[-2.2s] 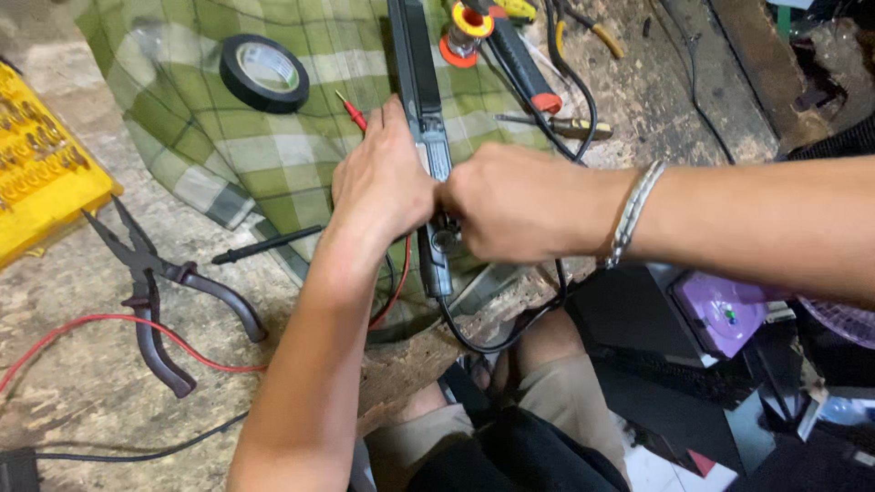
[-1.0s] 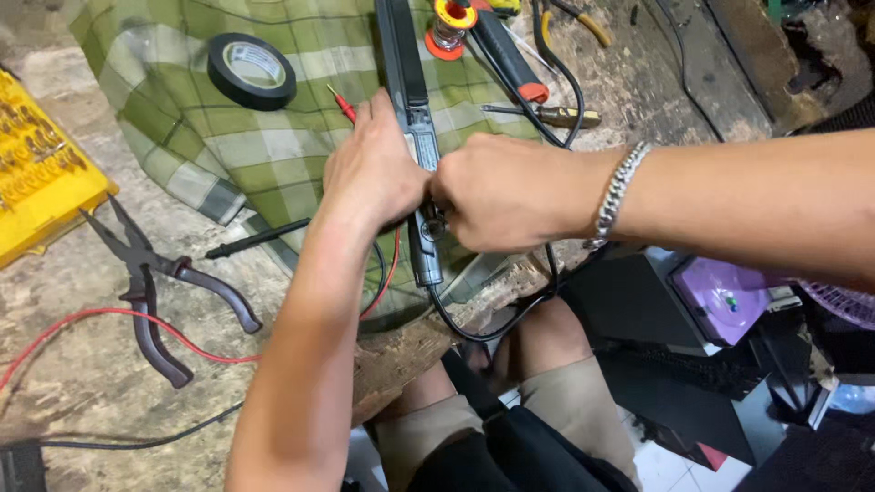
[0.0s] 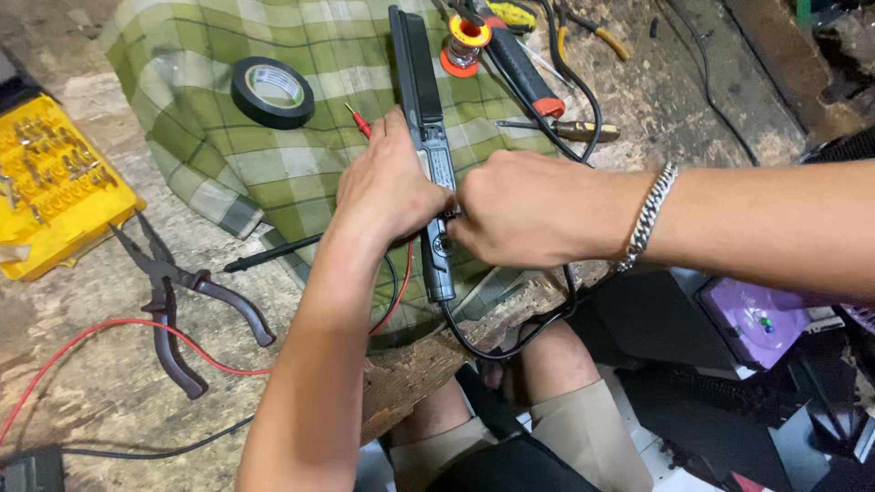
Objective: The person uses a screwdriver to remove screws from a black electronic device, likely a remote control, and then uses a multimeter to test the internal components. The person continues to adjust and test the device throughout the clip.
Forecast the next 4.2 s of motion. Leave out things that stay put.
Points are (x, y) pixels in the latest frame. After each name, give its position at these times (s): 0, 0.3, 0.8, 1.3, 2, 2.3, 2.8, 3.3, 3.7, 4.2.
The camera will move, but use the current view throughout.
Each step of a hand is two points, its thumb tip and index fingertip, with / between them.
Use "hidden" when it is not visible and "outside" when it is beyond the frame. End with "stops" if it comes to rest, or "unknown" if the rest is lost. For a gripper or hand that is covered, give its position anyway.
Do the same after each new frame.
left hand: (442, 200)/(396, 118) (441, 196)/(398, 113) (450, 202)/(400, 115) (450, 206)/(404, 116) (460, 203)/(415, 119) (463, 207)/(410, 131) (464, 203)/(405, 122) (464, 206)/(404, 126) (475, 196)/(425, 122) (457, 191)/(415, 134)
right hand: (455, 222)/(491, 236) (481, 221)/(493, 231) (472, 227)/(494, 236) (474, 238)/(505, 241) (465, 240)/(474, 244) (472, 239)/(482, 237) (484, 235)/(461, 218) (481, 234)/(461, 227) (476, 205)/(475, 210) (455, 227)/(463, 229)

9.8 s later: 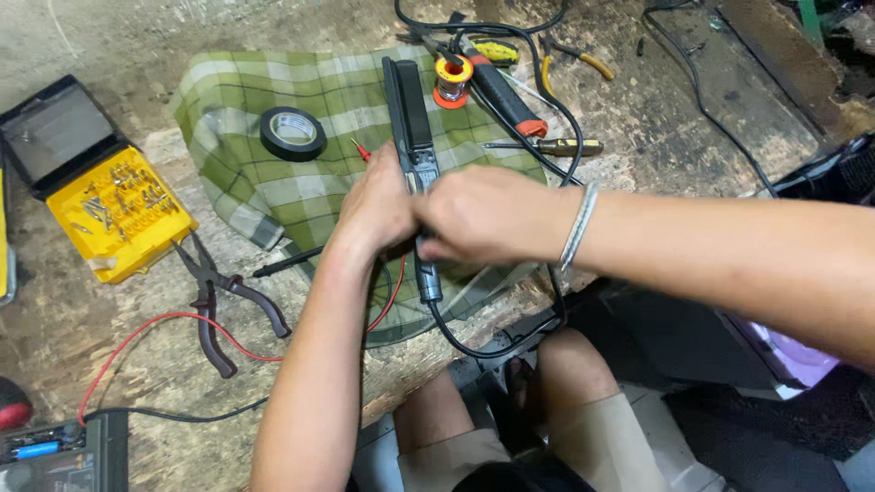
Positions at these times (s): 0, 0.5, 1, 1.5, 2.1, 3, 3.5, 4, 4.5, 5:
left hand: (427, 206)/(398, 153) (439, 207)/(399, 148) (439, 207)/(399, 152) (437, 205)/(399, 150) (434, 210)/(400, 158) (431, 208)/(401, 159) (429, 206)/(399, 161) (442, 215)/(400, 158) stops
right hand: (420, 238)/(441, 222) (426, 238)/(443, 239) (426, 209)/(445, 217) (436, 207)/(428, 201) (421, 213)/(448, 223) (421, 203)/(431, 196) (422, 214)/(444, 221) (442, 227)/(453, 225) (497, 214)/(476, 205) (455, 248)/(463, 242)

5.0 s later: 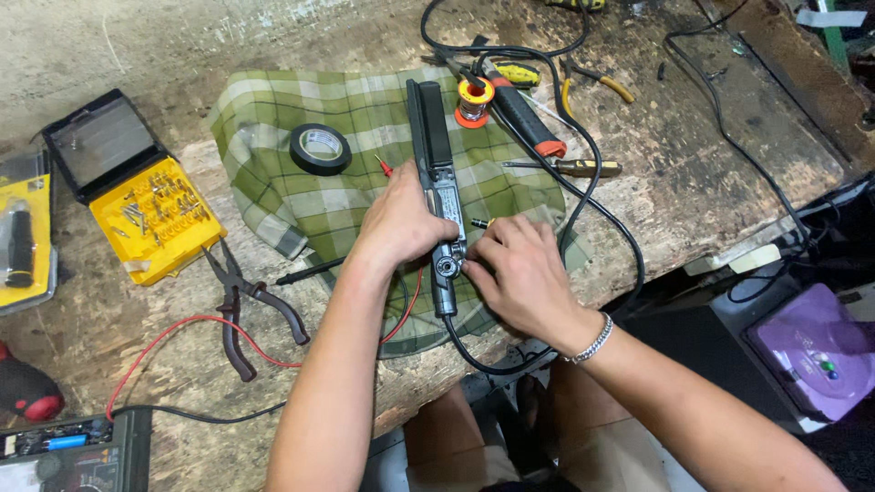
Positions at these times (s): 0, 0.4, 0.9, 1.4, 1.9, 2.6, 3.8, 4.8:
stubby yellow and black screwdriver: (487, 224) (487, 224) (487, 224) (487, 224) (496, 229) (496, 224) (434, 119) (398, 122)
small metal screwdriver bit: (481, 253) (481, 253) (481, 253) (481, 253) (481, 253) hidden (401, 154) hidden
tiny screw: hidden hidden (470, 188) (405, 147) hidden hidden hidden hidden
left hand: (460, 234)/(421, 175) (460, 234)/(420, 173) (445, 179)/(425, 118) (396, 149)/(397, 148) (12, 99)/(18, 110) (21, 68)/(18, 45) (375, 144)/(382, 140) (390, 145)/(386, 131)
right hand: (471, 267)/(480, 261) (465, 265)/(478, 263) (475, 185)/(476, 185) (427, 147)/(426, 157) (507, 218)/(501, 206) (487, 237)/(482, 214) (429, 146)/(415, 127) (419, 146)/(389, 125)

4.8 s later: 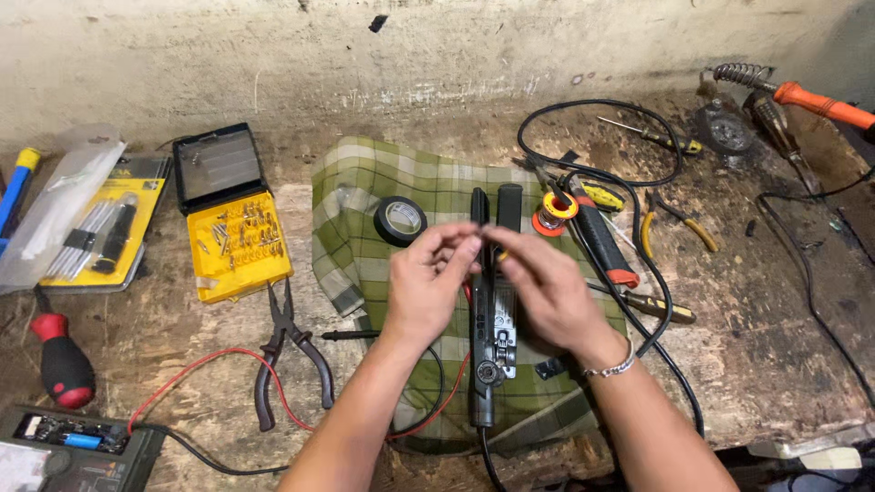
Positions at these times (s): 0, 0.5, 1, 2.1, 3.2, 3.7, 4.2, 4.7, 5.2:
black hair straightener: (494, 298) (493, 296) (481, 283) (476, 265) (523, 264) (520, 268) stops
stubby yellow and black screwdriver: (506, 256) (552, 219) (543, 222) (538, 247) (559, 262) (567, 286) (576, 312) hidden hidden
small metal screwdriver bit: hidden hidden (526, 199) (513, 213) (550, 218) hidden hidden hidden hidden
left hand: (474, 248)/(474, 233) (494, 295)/(468, 302) (480, 285)/(455, 274) (486, 253)/(458, 251) (543, 365)/(522, 309) (534, 363)/(524, 293) stops
right hand: (503, 258)/(480, 232) (549, 222)/(538, 186) (541, 221)/(526, 187) (498, 272)/(523, 204) (535, 265)/(553, 208) (539, 300)/(540, 247) (568, 317)/(555, 270) (571, 371)/(554, 350) (546, 328)/(538, 329)

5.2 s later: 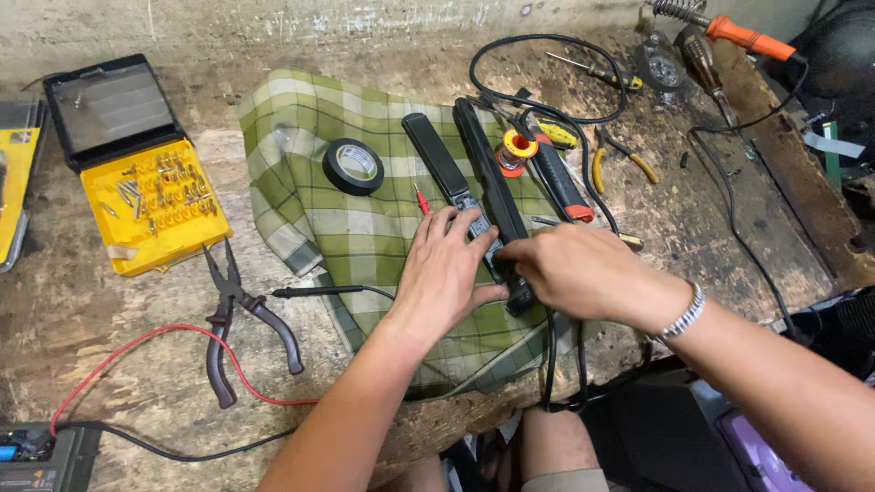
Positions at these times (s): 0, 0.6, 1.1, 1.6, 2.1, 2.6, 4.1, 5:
left hand: (503, 297)/(494, 233) (496, 298)/(489, 231) (511, 309)/(495, 234) (490, 276)/(495, 238) stops
right hand: (522, 265)/(511, 268) (504, 260)/(515, 247) (497, 256)/(514, 260) (508, 262)/(530, 270) (519, 266)/(530, 271) (504, 272)/(528, 274) (505, 265)/(526, 270) (505, 272)/(520, 271)

